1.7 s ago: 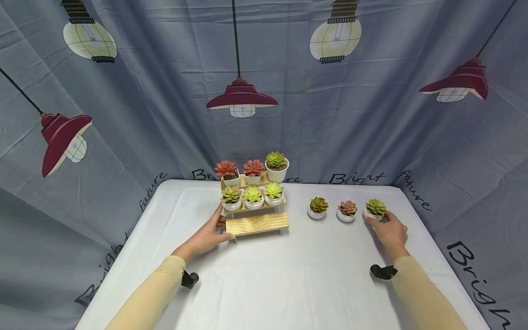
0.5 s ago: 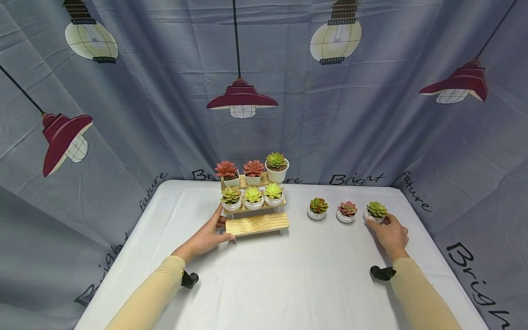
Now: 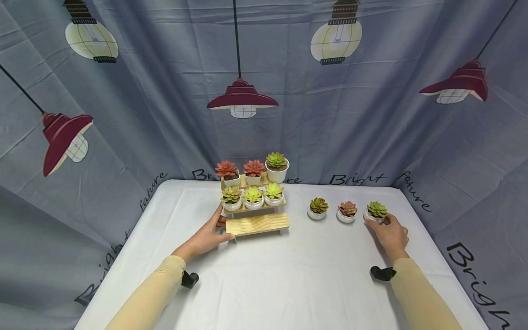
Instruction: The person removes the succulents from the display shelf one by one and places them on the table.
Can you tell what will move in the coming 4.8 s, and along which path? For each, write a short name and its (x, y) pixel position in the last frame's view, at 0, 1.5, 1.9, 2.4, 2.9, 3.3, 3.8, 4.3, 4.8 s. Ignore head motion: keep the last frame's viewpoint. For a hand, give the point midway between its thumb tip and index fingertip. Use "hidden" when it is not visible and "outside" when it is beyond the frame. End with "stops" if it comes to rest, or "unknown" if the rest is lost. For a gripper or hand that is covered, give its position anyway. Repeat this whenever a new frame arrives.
right hand: (385, 219) (380, 195) (354, 193) (334, 195) (317, 196) (310, 198) (297, 202) (286, 199) (282, 197)

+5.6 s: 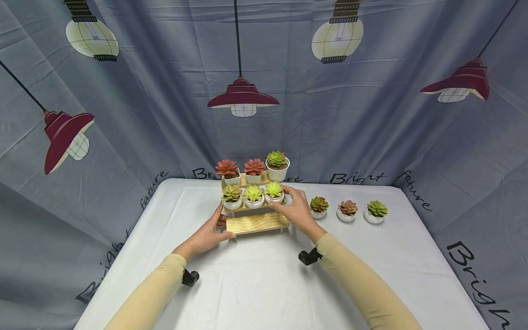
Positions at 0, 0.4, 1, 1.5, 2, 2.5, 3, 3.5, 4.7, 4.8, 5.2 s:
lime green succulent in white pot: (275, 192) (275, 192) (275, 193) (280, 194) (291, 201) (301, 208) (309, 218) (315, 227) (319, 231) stops
right hand: (280, 195) (280, 195) (280, 196) (286, 198) (296, 202) (308, 211) (315, 221) (324, 228) (326, 233) stops

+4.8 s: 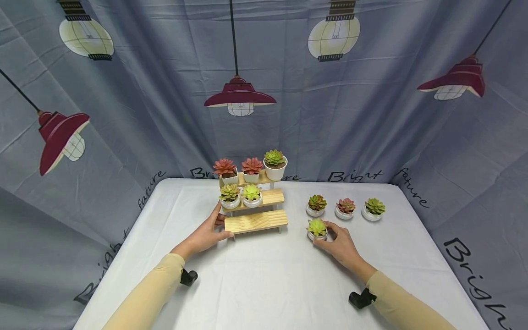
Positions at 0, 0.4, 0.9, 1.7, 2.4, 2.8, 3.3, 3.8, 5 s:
right hand: (324, 232) (324, 233) (325, 233) (331, 231) (334, 210) (312, 203) (287, 198) (272, 196) (260, 197)

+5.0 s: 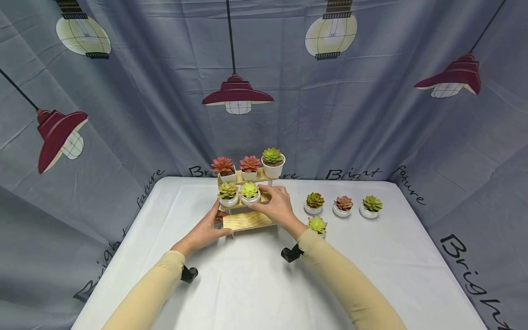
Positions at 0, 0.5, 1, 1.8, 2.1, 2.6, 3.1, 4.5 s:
lime green succulent in white pot: (250, 192) (249, 192) (250, 193) (251, 192) (254, 192) (265, 192) (286, 192) (348, 217)
right hand: (258, 195) (257, 195) (256, 196) (257, 196) (261, 196) (272, 195) (294, 195) (357, 221)

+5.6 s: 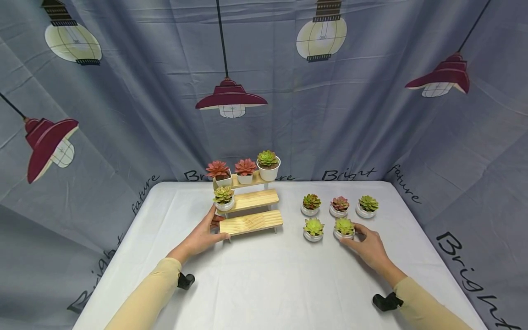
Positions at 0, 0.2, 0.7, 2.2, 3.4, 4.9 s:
right hand: (352, 232) (352, 232) (352, 233) (328, 207) (248, 201) (230, 201)

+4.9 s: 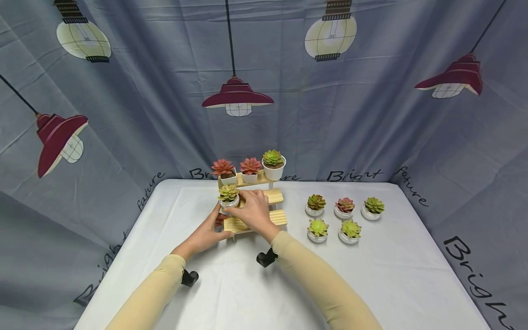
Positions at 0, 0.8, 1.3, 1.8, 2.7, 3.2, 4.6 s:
yellow-green succulent in white pot: (229, 196) (229, 195) (230, 196) (238, 199) (281, 199) (307, 200) (379, 215)
right hand: (235, 200) (234, 199) (235, 199) (245, 202) (287, 201) (315, 203) (386, 221)

